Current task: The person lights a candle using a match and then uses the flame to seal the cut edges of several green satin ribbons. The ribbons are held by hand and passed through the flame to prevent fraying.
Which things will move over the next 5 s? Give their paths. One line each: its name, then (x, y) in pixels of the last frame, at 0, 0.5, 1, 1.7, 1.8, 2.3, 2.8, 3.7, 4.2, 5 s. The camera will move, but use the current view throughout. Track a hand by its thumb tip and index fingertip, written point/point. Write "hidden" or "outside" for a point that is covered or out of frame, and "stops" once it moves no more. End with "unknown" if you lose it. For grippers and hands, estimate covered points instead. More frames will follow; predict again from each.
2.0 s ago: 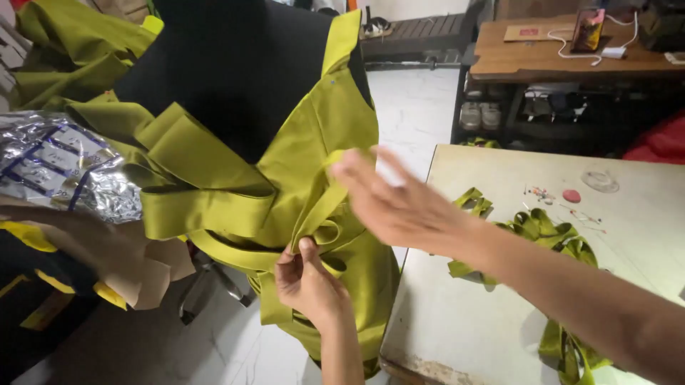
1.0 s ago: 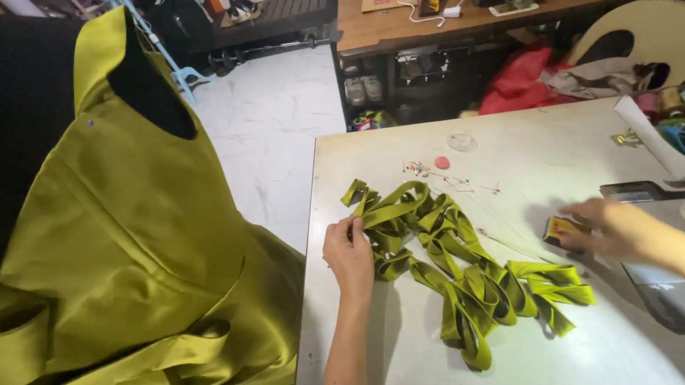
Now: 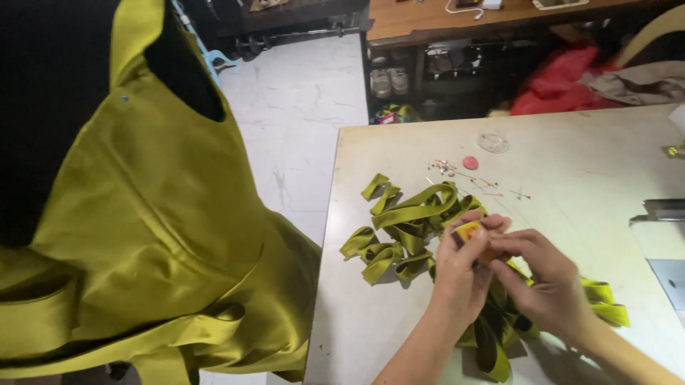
yellow matchbox: (470, 232) (445, 227) (453, 236) (488, 256) (489, 262) (493, 271) (491, 274) (532, 228) (548, 231) (531, 241)
white candle: (535, 254) (535, 254) (544, 233) (518, 261) (519, 269) (521, 278) (554, 268) (603, 213) (603, 200) (584, 213)
left hand: (482, 230)/(477, 217) (462, 232)/(451, 210) (443, 219)/(456, 214) (512, 275)/(511, 254) (508, 283)/(508, 264) (509, 286)/(510, 272) (495, 278)/(507, 242) (542, 234)/(529, 216) (562, 211)/(559, 214) (539, 215)/(541, 215)
right hand: (494, 264)/(489, 244) (534, 260)/(523, 236) (558, 245)/(550, 242) (539, 273)/(494, 243) (544, 280)/(488, 257) (532, 287)/(493, 272) (549, 274)/(533, 263) (637, 194)/(578, 190) (612, 193)/(596, 183) (577, 226)/(554, 208)

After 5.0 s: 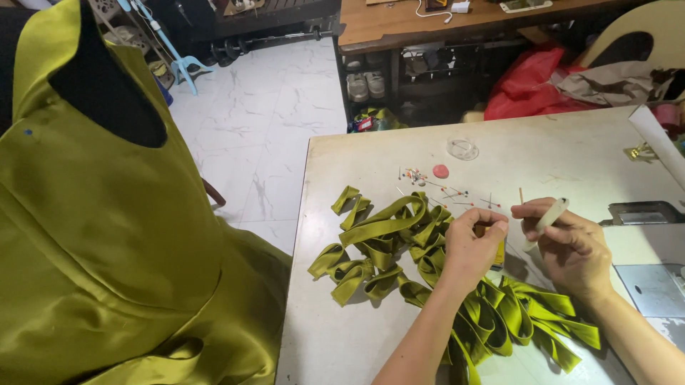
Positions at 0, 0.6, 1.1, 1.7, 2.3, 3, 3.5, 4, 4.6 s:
yellow matchbox: (498, 251) (504, 248) (499, 255) (490, 250) (504, 229) stops
white candle: (547, 221) (545, 219) (494, 199) (502, 216) (464, 205) stops
wooden matchstick: (521, 197) (524, 190) (565, 178) (551, 214) (534, 223) (537, 223) (539, 223) (546, 211) (547, 208)
left hand: (504, 224)/(507, 224) (507, 244)/(510, 232) (500, 230)/(495, 229) (494, 280)/(481, 242) (507, 243)/(488, 213) (505, 239)/(481, 216) (506, 240)/(482, 216) (505, 241)/(478, 214) (506, 242)/(479, 220)
right hand: (541, 235)/(519, 217) (548, 230)/(521, 206) (569, 198)/(564, 191) (535, 217)/(537, 213) (539, 225)/(547, 218) (547, 220)/(553, 224) (555, 221)/(557, 227) (561, 206)/(576, 209) (560, 204)/(572, 206)

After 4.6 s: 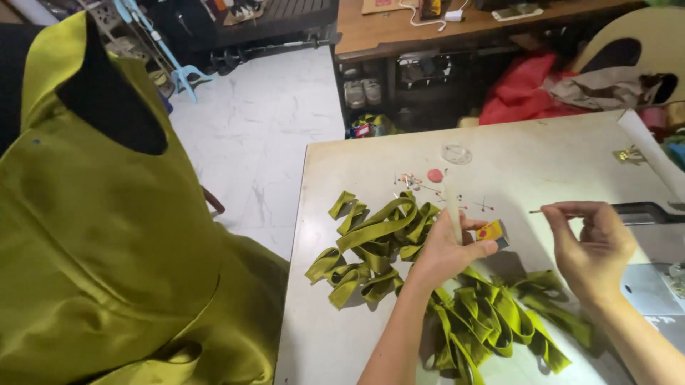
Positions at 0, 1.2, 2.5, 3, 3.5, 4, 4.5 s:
yellow matchbox: (491, 234) (423, 191) (472, 226) (476, 227) (482, 228) stops
white candle: (453, 209) (373, 193) (434, 215) (436, 215) (438, 214) (439, 220) (440, 219)
wooden matchstick: (536, 211) (473, 193) (515, 204) (522, 201) (502, 221) (499, 224) (501, 229)
left hand: (496, 244)/(471, 223) (423, 196)/(416, 196) (475, 236)/(451, 227) (480, 238)/(467, 229) (483, 240)/(453, 231) stops
right hand: (549, 207)/(560, 209) (481, 191)/(478, 197) (528, 197)/(538, 203) (533, 198)/(539, 201) (509, 219)/(510, 211) (505, 227)/(502, 224) (507, 233)/(504, 231)

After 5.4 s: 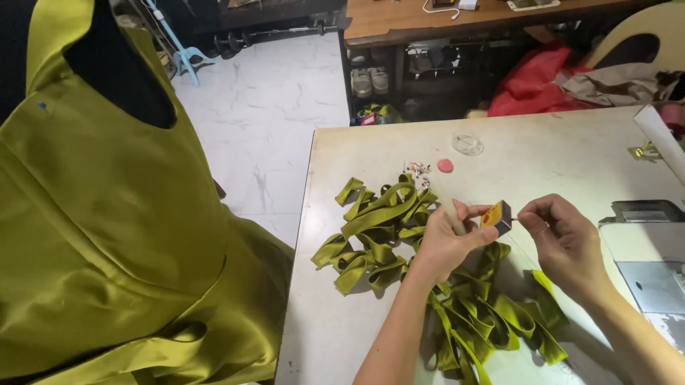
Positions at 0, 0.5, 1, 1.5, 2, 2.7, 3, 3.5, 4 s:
yellow matchbox: (496, 218) (500, 219) (475, 225) hidden hidden hidden hidden hidden hidden
white candle: (447, 205) (447, 206) (471, 205) (491, 193) (495, 197) (497, 197) (497, 196) (496, 197) (488, 193)
wooden matchstick: (515, 219) (518, 222) (535, 190) (542, 189) (537, 192) (532, 192) (532, 192) (532, 192) (522, 192)
left hand: (494, 231)/(464, 222) (495, 231)/(465, 226) (482, 234)/(467, 213) (474, 214)/(470, 202) (474, 207)/(471, 202) (472, 211)/(471, 204) (473, 211)/(471, 203) (473, 210)/(472, 203) (465, 207)/(462, 203)
right hand: (524, 216)/(522, 221) (529, 223)/(526, 226) (548, 198)/(551, 195) (553, 197)/(564, 188) (544, 198)/(556, 191) (541, 198)/(555, 189) (543, 198)/(555, 189) (542, 200)/(555, 189) (533, 198)/(544, 190)

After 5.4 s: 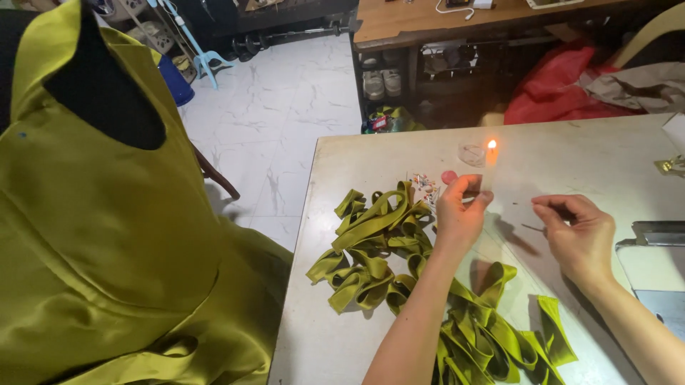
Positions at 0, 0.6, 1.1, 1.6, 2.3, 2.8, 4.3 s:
wooden matchstick: (524, 203) (524, 152) (522, 154) (528, 154) (514, 214) (505, 218) (506, 219)
right hand: (538, 206)/(536, 203) (544, 147)/(560, 139) (542, 151)/(559, 144) (549, 151)/(565, 148) (528, 218)/(533, 217) (518, 221)/(523, 221) (515, 222)/(519, 221)

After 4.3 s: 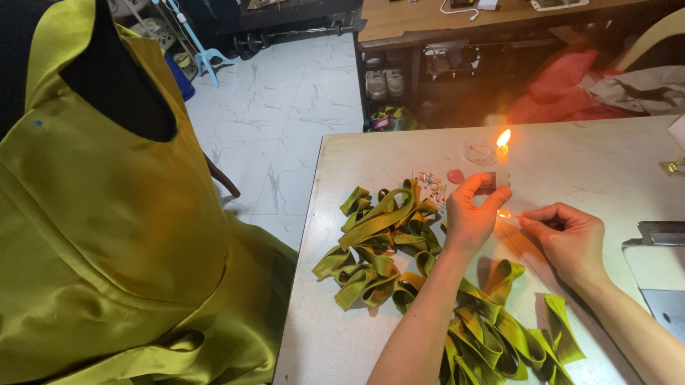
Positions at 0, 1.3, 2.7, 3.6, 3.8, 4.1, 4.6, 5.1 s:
wooden matchstick: (513, 217) (546, 199) (559, 189) (555, 197) (555, 198) (548, 192) stops
left hand: (507, 192)/(505, 183) (495, 199)/(496, 190) (486, 201)/(495, 194) (497, 201)/(492, 188) (493, 201)/(493, 193) (484, 206)/(495, 198) (481, 210)/(496, 195) (491, 203)/(495, 198)
right hand: (522, 220)/(526, 219) (554, 206)/(560, 207) (575, 194)/(581, 196) (574, 202)/(574, 192) (574, 201)/(572, 190) (540, 211)/(533, 200) (523, 219)/(517, 212) (523, 219)/(516, 214)

